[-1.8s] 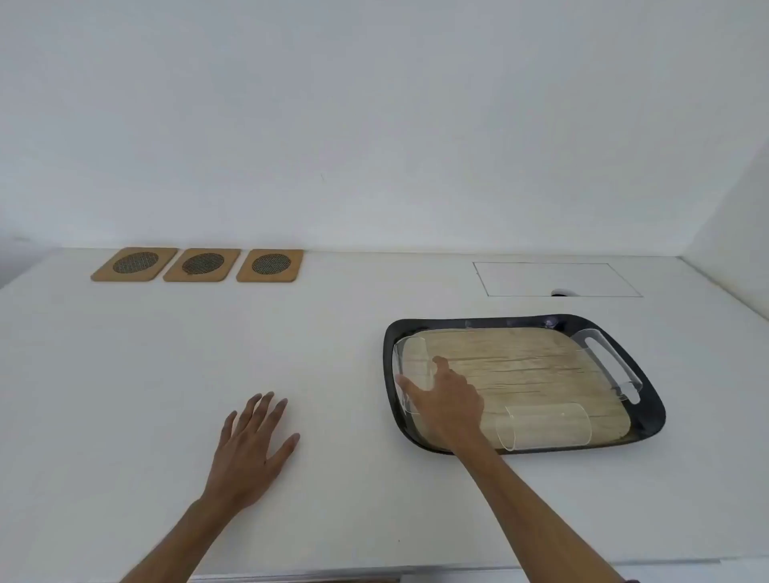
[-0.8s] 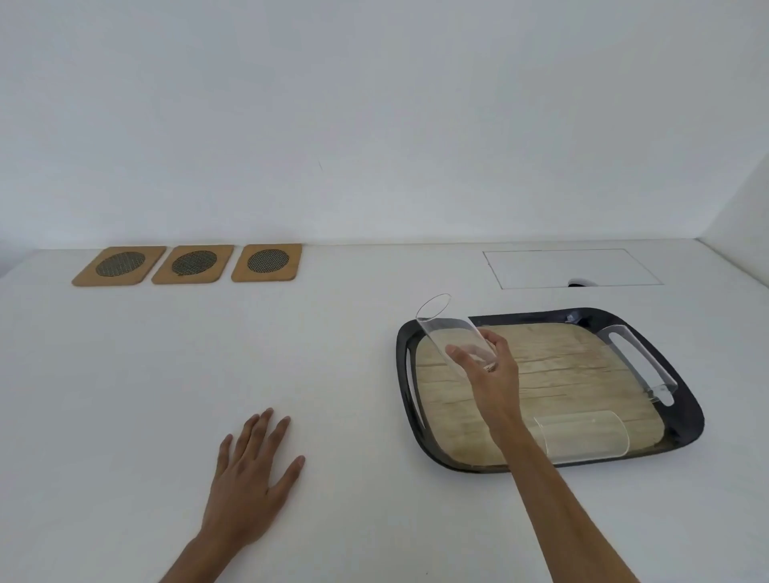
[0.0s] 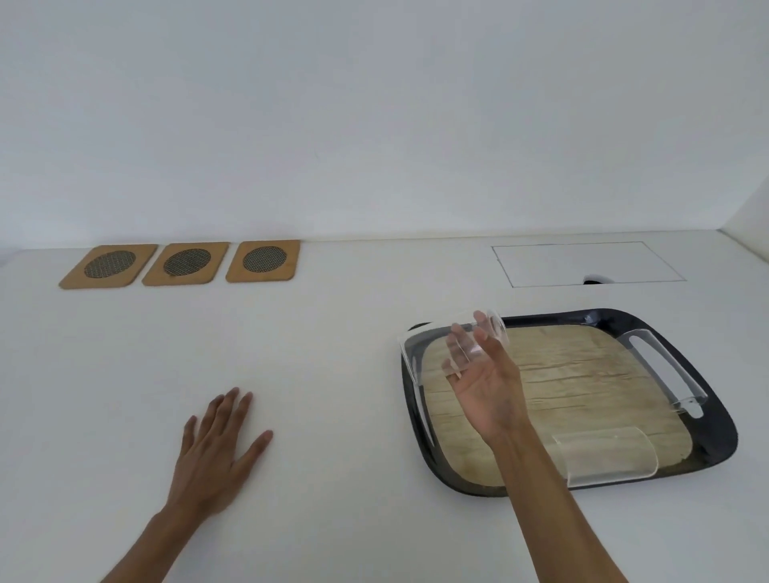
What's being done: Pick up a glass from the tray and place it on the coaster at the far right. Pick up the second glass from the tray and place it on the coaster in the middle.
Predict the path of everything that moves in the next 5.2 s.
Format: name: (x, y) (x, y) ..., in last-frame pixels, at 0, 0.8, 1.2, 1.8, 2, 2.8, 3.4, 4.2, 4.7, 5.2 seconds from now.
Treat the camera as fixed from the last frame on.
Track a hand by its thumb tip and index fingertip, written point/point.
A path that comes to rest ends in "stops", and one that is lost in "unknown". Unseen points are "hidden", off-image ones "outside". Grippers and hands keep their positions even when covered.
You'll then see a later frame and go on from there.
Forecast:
clear drinking glass: (454, 349) (290, 283) (261, 239) stops
clear drinking glass: (604, 457) (604, 457) (604, 457) (604, 457) (604, 457) (604, 457) (604, 457) (591, 456) (580, 430) (534, 393)
left hand: (262, 435)/(244, 392) (200, 341)/(199, 314) (202, 333)/(199, 307) (204, 335)/(200, 308) (203, 334)/(199, 307) (196, 343)/(194, 318) (272, 402)/(262, 376) (361, 442)/(345, 414) (429, 442)/(411, 409) (547, 433)/(537, 348)
right hand: (469, 337)/(470, 314) (281, 268)/(301, 263) (244, 235)/(269, 227) (240, 238)/(263, 224) (240, 238)/(266, 223) (262, 250)/(295, 224) (404, 337)/(412, 326) (605, 491)/(581, 429) (593, 461)/(569, 398) (543, 437)/(534, 347)

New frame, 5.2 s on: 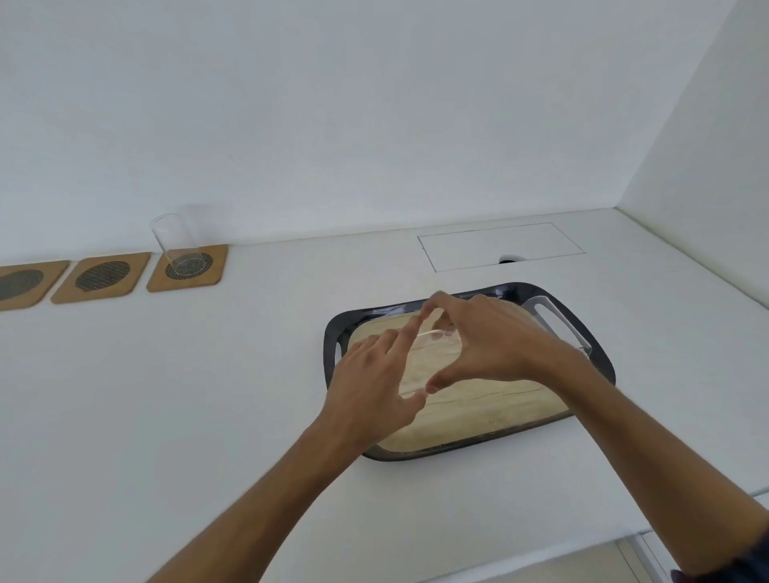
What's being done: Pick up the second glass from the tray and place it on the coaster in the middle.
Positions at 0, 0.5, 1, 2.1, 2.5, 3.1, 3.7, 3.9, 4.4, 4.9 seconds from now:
clear drinking glass: (428, 358) (380, 302) (297, 292) (114, 291) (96, 277) (89, 261) (86, 256) stops
left hand: (432, 390)/(419, 315) (386, 348)/(356, 302) (307, 332)/(293, 299) (95, 363)/(88, 338) (48, 367)/(50, 341) (51, 366)/(48, 340) (50, 366)/(50, 341) (51, 365)/(51, 341) (52, 366)/(56, 344) (63, 373)/(60, 353)
right hand: (423, 391)/(416, 314) (346, 335)/(383, 236) (259, 324)/(292, 267) (76, 314)/(113, 276) (66, 296)/(103, 274) (66, 280)/(97, 258) (63, 272)/(98, 251) (62, 271)/(102, 248) (78, 281)/(105, 268) (159, 314)/(169, 308)

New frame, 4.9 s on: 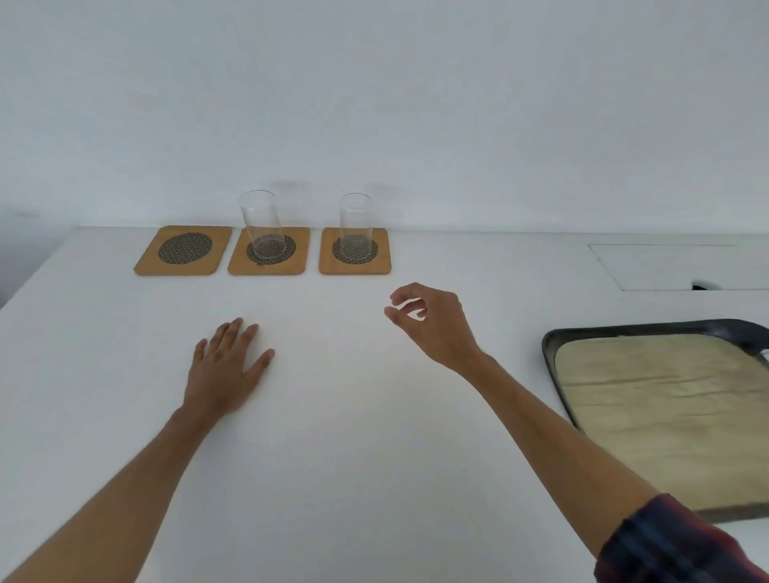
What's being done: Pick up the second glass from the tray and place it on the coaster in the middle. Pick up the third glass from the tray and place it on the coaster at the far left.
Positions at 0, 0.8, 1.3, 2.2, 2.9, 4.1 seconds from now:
clear drinking glass: outside outside outside outside outside (452, 327)
left hand: (265, 356)/(253, 333) (517, 424)/(502, 395) (615, 432)/(598, 402) outside outside/(759, 361) (464, 388)/(450, 327)
right hand: (393, 314)/(397, 307) (719, 385)/(719, 377) outside outside outside (439, 376)/(459, 303)

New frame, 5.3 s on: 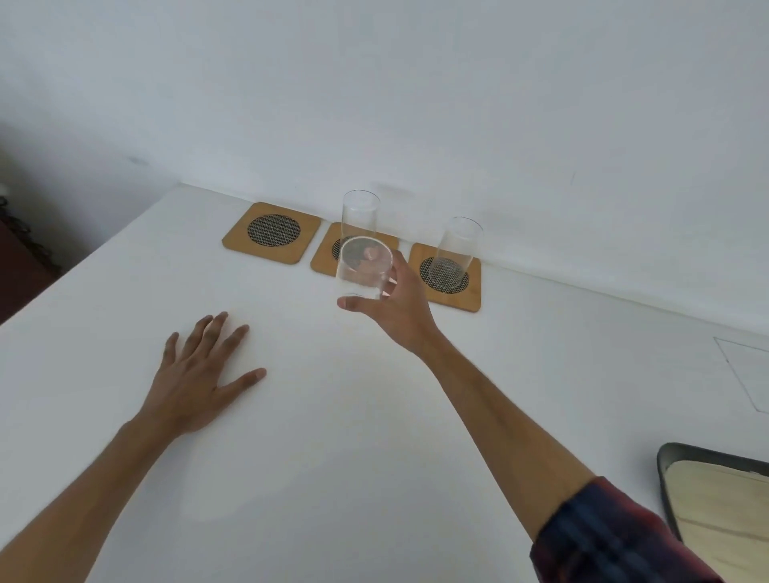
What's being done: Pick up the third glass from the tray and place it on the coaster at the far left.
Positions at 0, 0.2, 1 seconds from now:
clear drinking glass: (362, 274) (332, 255) (281, 212)
right hand: (340, 305)/(367, 256) (313, 276)/(339, 236) (260, 222)/(291, 195)

